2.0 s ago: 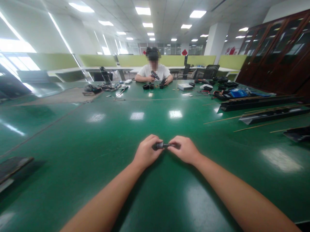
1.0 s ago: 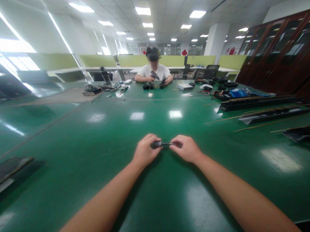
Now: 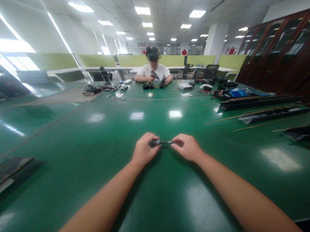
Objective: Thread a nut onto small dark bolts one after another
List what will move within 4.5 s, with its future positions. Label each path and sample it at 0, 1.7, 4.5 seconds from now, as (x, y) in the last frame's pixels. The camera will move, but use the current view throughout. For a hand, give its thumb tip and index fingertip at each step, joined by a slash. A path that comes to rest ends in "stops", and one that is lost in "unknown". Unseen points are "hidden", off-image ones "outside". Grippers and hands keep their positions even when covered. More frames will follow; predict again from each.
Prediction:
dark bolt-like shaft with silver collar: (158, 142) outside (98, 156)
left hand: (159, 144)/(159, 140) (138, 160)/(139, 153) (110, 154)/(105, 147)

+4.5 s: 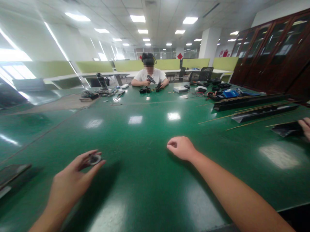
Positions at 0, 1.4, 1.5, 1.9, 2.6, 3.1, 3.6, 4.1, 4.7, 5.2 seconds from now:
dark bolt-like shaft with silver collar: (95, 159) (158, 147) (159, 147) (159, 148) (159, 148) (159, 148) (159, 148) (157, 147) stops
left hand: (106, 157)/(102, 151) (159, 150)/(159, 145) (159, 150)/(159, 146) (160, 151)/(160, 146) (161, 151)/(161, 147) (160, 151)/(160, 147) (159, 150)/(160, 146) (159, 150)/(159, 146) (157, 149)/(157, 144) (156, 149)/(157, 143)
right hand: (169, 146)/(168, 147) (164, 151)/(163, 145) (164, 151)/(163, 146) (165, 151)/(162, 147) (165, 151)/(163, 149) (165, 151)/(163, 149) (165, 150)/(164, 148) (165, 149)/(164, 148) stops

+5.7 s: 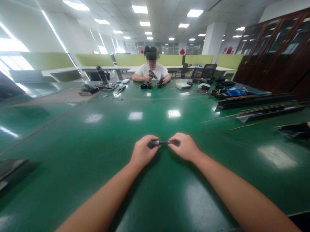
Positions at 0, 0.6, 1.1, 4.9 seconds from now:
right hand: (170, 145)/(170, 144) (171, 145)/(170, 143) (171, 144)/(170, 143) (170, 145)/(178, 149)

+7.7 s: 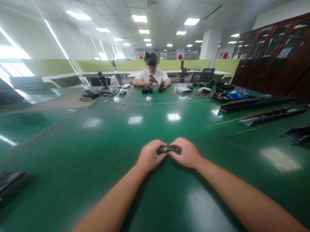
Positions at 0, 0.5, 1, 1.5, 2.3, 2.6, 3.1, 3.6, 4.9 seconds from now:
dark bolt-like shaft with silver collar: (167, 150) (167, 150) (167, 150) (168, 151) (167, 151) (167, 151) (166, 150) (165, 149) (122, 144)
left hand: (166, 152)/(166, 148) (166, 153)/(166, 149) (166, 153)/(166, 149) (167, 154)/(168, 149) (167, 154)/(167, 149) (167, 153)/(167, 149) (166, 153)/(166, 149) (164, 152)/(165, 147) (130, 150)/(124, 144)

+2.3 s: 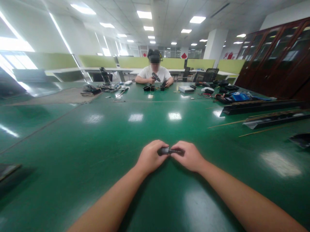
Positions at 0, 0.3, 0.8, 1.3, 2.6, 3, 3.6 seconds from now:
dark bolt-like shaft with silver collar: (168, 151) (168, 151) (167, 150) (166, 149) (121, 141) (90, 169) outside
left hand: (167, 153)/(168, 149) (167, 153)/(168, 148) (166, 152)/(167, 148) (164, 151)/(166, 146) (129, 148)/(123, 141) unknown
right hand: (173, 154)/(171, 152) (174, 154)/(172, 152) (174, 153)/(173, 152) (176, 152)/(175, 151) (177, 150)/(176, 148) (177, 151)/(175, 148) (175, 152)/(174, 150)

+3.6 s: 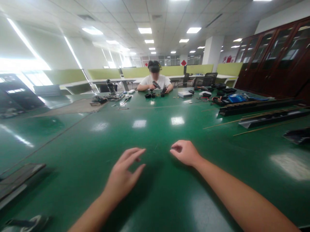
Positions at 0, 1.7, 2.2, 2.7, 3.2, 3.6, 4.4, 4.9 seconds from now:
dark bolt-like shaft with silver collar: (30, 224) (30, 224) (80, 181) (104, 161) (158, 148) (163, 151) (166, 152) (165, 152)
right hand: (172, 151)/(171, 150) (169, 157)/(172, 158) (169, 157)/(172, 159) (169, 158)/(172, 159) (172, 153)/(172, 150) (171, 157)/(169, 149) (170, 156)/(167, 151) (170, 156)/(167, 152)

